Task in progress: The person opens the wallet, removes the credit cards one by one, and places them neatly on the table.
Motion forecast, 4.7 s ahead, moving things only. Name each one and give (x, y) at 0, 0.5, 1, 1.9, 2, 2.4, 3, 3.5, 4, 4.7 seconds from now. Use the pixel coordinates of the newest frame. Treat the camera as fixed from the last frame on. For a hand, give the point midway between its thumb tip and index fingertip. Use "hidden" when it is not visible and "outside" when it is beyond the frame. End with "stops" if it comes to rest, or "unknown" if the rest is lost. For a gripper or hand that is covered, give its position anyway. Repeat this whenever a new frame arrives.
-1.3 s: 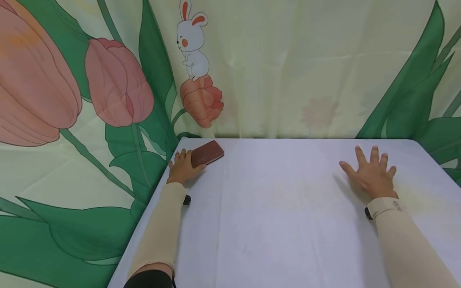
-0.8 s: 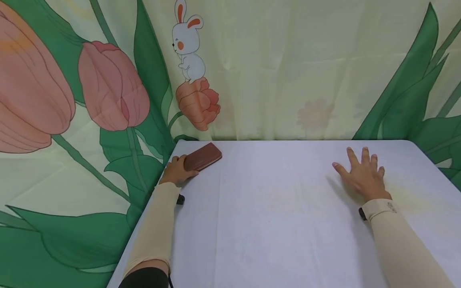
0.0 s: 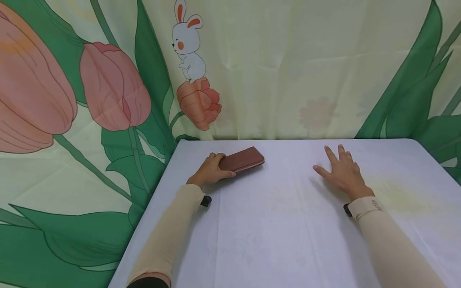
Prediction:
pink-brown zip wallet: (238, 162) (271, 174) (278, 182) (282, 177) (282, 177) (280, 179) (282, 181) stops
left hand: (233, 166) (261, 176) (269, 180) (255, 183) (256, 185) (260, 185) (260, 182) (260, 180) (264, 181) (264, 181)
right hand: (324, 157) (300, 173) (293, 182) (299, 185) (300, 185) (300, 184) (312, 193) (312, 194) (317, 190) (322, 181)

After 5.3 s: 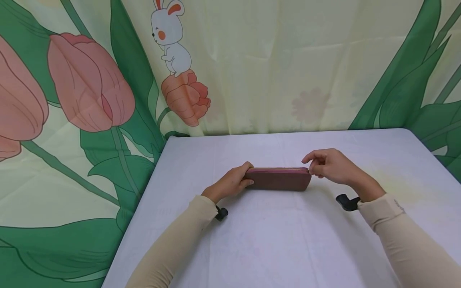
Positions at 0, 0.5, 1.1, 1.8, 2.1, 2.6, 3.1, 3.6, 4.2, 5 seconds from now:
left hand: (257, 178) (257, 178) (258, 180) (261, 182) (264, 178) (262, 167) (249, 170) (249, 182) (249, 182) (268, 184)
right hand: (311, 167) (297, 167) (281, 167) (260, 169) (252, 170) (273, 170) (284, 175) (286, 174) (286, 175) (293, 172)

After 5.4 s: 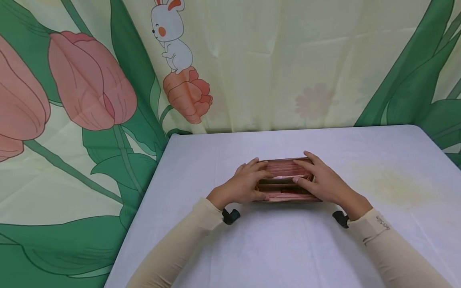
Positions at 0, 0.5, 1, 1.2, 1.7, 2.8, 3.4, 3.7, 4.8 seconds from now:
white card with black stripe: hidden hidden (290, 193) (290, 193) (290, 186) (343, 149) (340, 156) stops
left hand: (274, 188) (274, 193) (279, 197) (280, 194) (279, 188) (274, 176) unknown
right hand: (297, 170) (297, 170) (297, 171) (297, 171) (292, 188) (353, 145) (351, 153) (346, 146) (297, 190)

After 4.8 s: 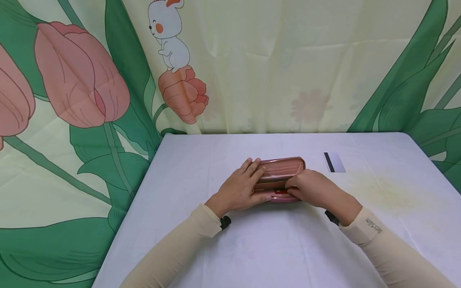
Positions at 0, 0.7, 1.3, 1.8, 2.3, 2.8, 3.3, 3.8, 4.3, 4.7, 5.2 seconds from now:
red card with black stripe: (282, 193) (282, 193) (282, 192) (283, 187) (283, 177) (340, 143) (358, 158) (356, 159) stops
right hand: (293, 195) (290, 196) (291, 195) (295, 189) (297, 177) (351, 141) (375, 157) (373, 162) (362, 147) (339, 140) (306, 152)

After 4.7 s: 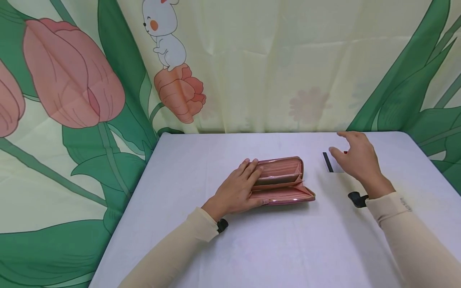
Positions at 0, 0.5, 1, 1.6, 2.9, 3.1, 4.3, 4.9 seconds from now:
blue card: hidden hidden hidden (269, 185) (329, 153) (340, 159) (342, 186) (341, 187)
right hand: (339, 140) (305, 153) (287, 178) (287, 191) (343, 152) (353, 158) (358, 180) (330, 162)

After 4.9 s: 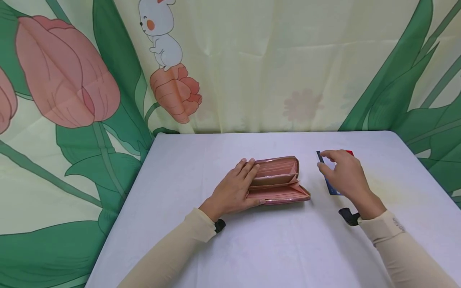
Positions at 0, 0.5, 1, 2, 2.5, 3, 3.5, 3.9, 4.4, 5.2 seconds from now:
darker red card with black stripe: hidden hidden hidden hidden hidden (271, 179) (282, 168) (311, 157) (357, 163) hidden
right hand: (324, 160) (292, 168) (281, 175) (275, 185) (278, 184) (281, 177) (297, 167) (329, 157) (373, 166) unknown

